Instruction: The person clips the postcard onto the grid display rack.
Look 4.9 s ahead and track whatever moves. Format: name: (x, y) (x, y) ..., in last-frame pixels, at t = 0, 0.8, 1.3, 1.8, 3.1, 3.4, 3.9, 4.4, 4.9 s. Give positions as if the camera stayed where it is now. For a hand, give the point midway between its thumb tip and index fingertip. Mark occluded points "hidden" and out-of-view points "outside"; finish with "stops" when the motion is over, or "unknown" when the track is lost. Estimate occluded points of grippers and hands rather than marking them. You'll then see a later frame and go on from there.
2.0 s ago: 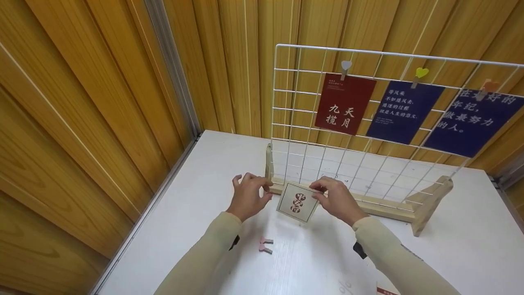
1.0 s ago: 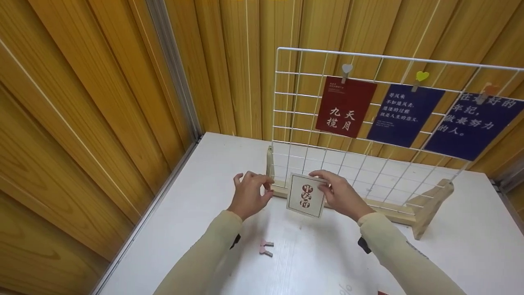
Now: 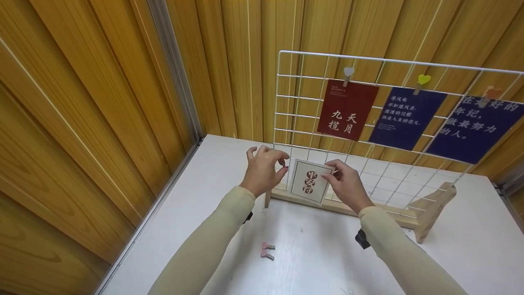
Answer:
cream postcard with red characters: (309, 182) (308, 170) stops
dark pink heart clothespin: (287, 168) (293, 156) hidden hidden hidden hidden hidden hidden hidden
left hand: (293, 166) (302, 153) (310, 148) (313, 143) (319, 143) (322, 143) (314, 145) stops
right hand: (327, 174) (325, 163) (326, 160) stops

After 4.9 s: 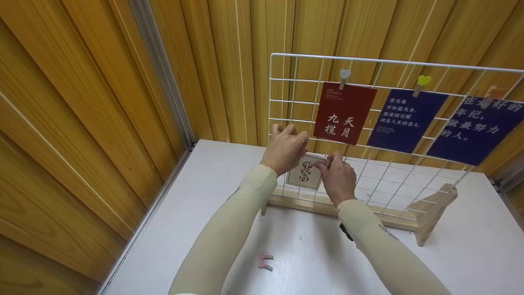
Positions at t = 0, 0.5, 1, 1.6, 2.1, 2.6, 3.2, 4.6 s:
left hand: (308, 151) (310, 150) (309, 151) (303, 157) (296, 178) (282, 213) (276, 232) (265, 249)
right hand: (326, 165) (327, 162) (326, 162) (340, 174) (363, 199) (360, 252) outside (356, 294)

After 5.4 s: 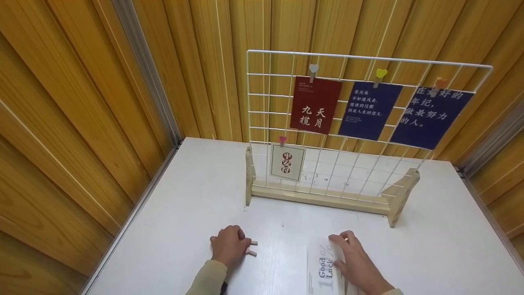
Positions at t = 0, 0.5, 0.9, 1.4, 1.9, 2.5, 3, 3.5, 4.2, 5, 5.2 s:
white Good Luck postcard: (324, 266) (322, 257) (322, 250) (324, 245) (325, 230) (329, 199) (331, 178) (334, 170) (336, 165) stops
light pink heart clothespin: (253, 243) (253, 243) (254, 241) (253, 238) (255, 232) (254, 230) (260, 223) (272, 212) (294, 192) hidden hidden
left hand: (251, 243) (252, 242) (253, 242) (254, 237) (257, 233) (256, 230) (262, 222) (273, 211) (296, 193) (332, 152) (333, 149)
right hand: (334, 252) (341, 237) (341, 234) (340, 231) (342, 219) (344, 190) (348, 172) (353, 162) stops

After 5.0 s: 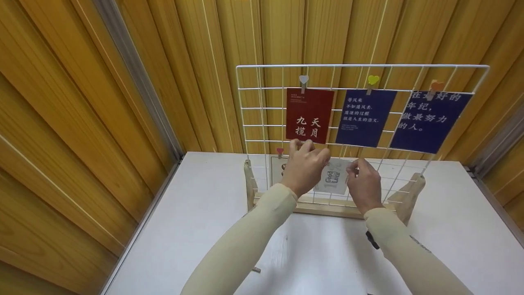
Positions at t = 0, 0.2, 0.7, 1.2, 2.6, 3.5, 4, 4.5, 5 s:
left hand: (330, 162) (332, 159) (337, 157) (343, 157) (339, 155) (338, 156) (335, 163) stops
right hand: (355, 171) (354, 172) (353, 172) (353, 172) (352, 174) (370, 185) (381, 201) (402, 212) (407, 216)

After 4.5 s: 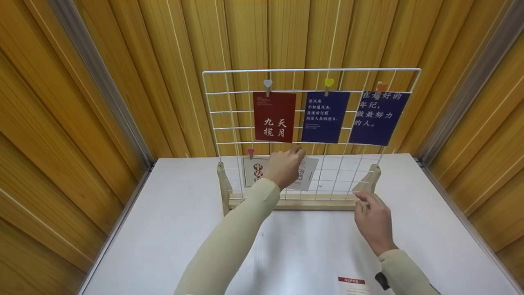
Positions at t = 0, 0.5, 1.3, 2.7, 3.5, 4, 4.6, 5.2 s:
white postcard with red header stripe: (353, 286) (353, 286) (353, 286) (353, 286) (349, 275) (349, 272) (348, 269) (345, 266)
left hand: (302, 161) (303, 161) (302, 161) (284, 201) (267, 222) (246, 233) (227, 241) (227, 258)
right hand: (363, 200) (367, 203) (362, 222) (358, 294) (353, 276) (353, 267) (353, 267) (351, 263)

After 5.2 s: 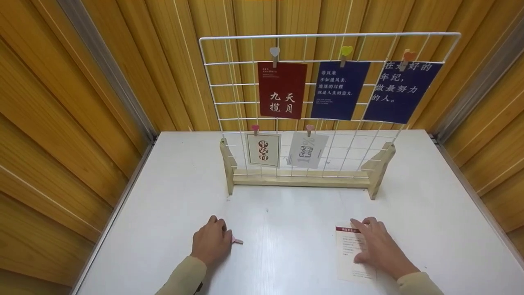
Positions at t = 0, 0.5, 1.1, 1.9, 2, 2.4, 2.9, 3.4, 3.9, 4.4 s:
white postcard with red header stripe: (353, 252) (354, 251) (355, 248) (355, 242) (354, 240) (354, 233) (352, 231) (351, 233) (351, 235) (352, 221)
light pink heart clothespin: (237, 241) (239, 241) (238, 245) (237, 244) (236, 243) (235, 242) (236, 243) (238, 243) (245, 241) (268, 221)
left hand: (232, 234) (236, 240) (238, 241) (240, 239) (239, 238) (239, 237) (240, 239) (243, 237) (251, 233) (274, 216)
right hand: (356, 242) (358, 241) (361, 236) (361, 227) (362, 226) (365, 218) (367, 217) (366, 219) (366, 223) (369, 212)

